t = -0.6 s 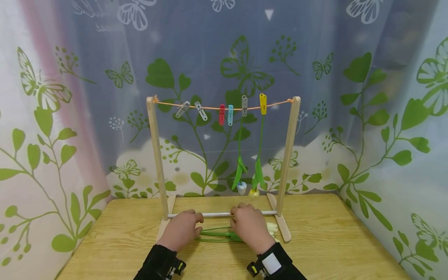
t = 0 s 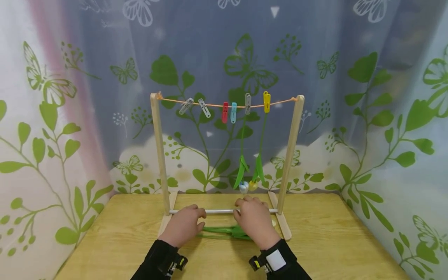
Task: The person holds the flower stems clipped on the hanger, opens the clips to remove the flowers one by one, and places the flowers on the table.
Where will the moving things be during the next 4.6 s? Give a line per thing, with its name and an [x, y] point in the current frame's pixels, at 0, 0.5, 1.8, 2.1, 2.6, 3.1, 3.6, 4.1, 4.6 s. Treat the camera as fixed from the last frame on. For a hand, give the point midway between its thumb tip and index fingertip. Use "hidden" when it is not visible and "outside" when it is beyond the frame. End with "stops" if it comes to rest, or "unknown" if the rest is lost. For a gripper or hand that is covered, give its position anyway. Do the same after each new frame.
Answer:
left hand: [206, 217] [211, 212] [230, 138] [236, 130] [245, 121] [248, 120] [247, 122] stops
right hand: [234, 205] [235, 206] [231, 216] [229, 217] [227, 219] [228, 222] [228, 225] [227, 224] [231, 221]

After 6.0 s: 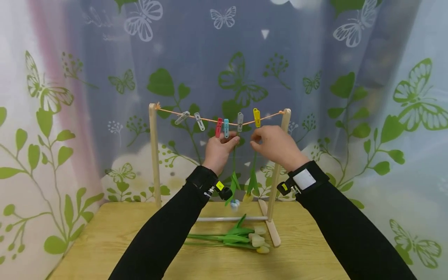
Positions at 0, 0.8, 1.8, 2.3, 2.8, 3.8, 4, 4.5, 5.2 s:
light blue tulip: [234, 176] [234, 176] [233, 177] [234, 177] [235, 177] [232, 181] [232, 182] [230, 185] [227, 187]
gray clothespin: [240, 122] [240, 122] [239, 126] [240, 128] [241, 128] [240, 127] [241, 127] [238, 110] [239, 120]
left hand: [238, 136] [238, 137] [238, 139] [239, 139] [240, 139] [237, 145] [235, 146] [233, 149] [230, 149]
right hand: [250, 143] [241, 116] [238, 125] [240, 125] [240, 125] [240, 126] [241, 126] [238, 127] [242, 158]

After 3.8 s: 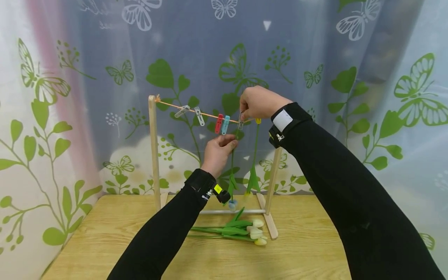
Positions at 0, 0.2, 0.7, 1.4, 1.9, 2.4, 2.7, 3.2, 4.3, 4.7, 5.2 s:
light blue tulip: [232, 175] [231, 176] [230, 179] [227, 181] [227, 181] [228, 182] [227, 185] [226, 186] [229, 181] [232, 178] [235, 177]
gray clothespin: [241, 121] [241, 121] [238, 104] [240, 114] stops
left hand: [237, 139] [235, 140] [233, 143] [230, 143] [230, 142] [231, 146] [230, 148] [229, 149] [216, 147] [211, 149] [207, 156]
right hand: [241, 121] [241, 120] [239, 121] [242, 152] [238, 172] [232, 181] [226, 184] [221, 188] [227, 182] [232, 180] [236, 178]

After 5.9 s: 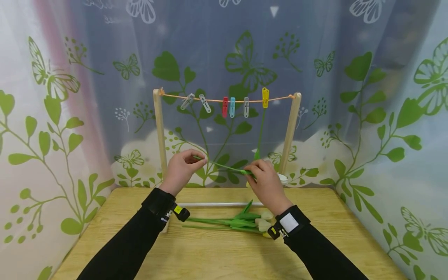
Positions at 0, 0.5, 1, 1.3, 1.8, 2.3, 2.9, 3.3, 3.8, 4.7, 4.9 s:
light blue tulip: [242, 171] [241, 173] [241, 176] [240, 179] [238, 181] [237, 184] [237, 188] [236, 190] [236, 191] [234, 196] [234, 197]
left hand: [208, 159] [207, 168] [207, 174] [207, 176] [206, 179] [206, 183] [205, 185] [204, 187] [203, 189] [202, 193] [202, 195]
right hand: [244, 172] [244, 173] [243, 175] [242, 178] [241, 179] [240, 182] [239, 185] [238, 187] [237, 188] [235, 191] [236, 192]

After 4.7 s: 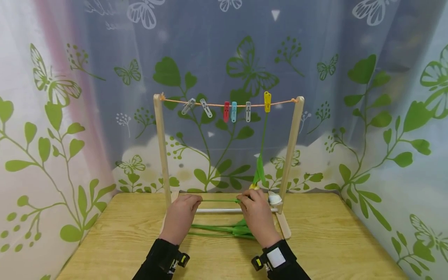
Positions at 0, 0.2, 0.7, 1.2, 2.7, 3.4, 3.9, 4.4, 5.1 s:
light blue tulip: [236, 201] [236, 203] [235, 204] [235, 208] [232, 217] [231, 224] stops
left hand: [204, 199] [204, 200] [203, 201] [203, 206] [201, 214] [201, 218] [197, 221] [198, 225] [199, 226]
right hand: [237, 197] [238, 197] [237, 200] [237, 205] [234, 214] [233, 218] [234, 220] [234, 224] [233, 225]

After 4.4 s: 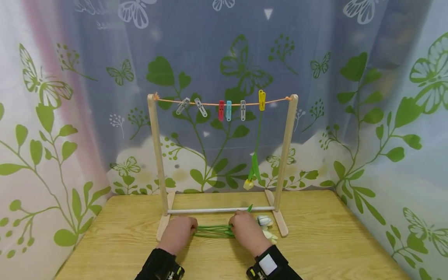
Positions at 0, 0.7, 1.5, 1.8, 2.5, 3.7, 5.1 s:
left hand: [195, 225] [196, 226] [199, 223] [200, 223] [205, 219] [229, 164] [262, 121]

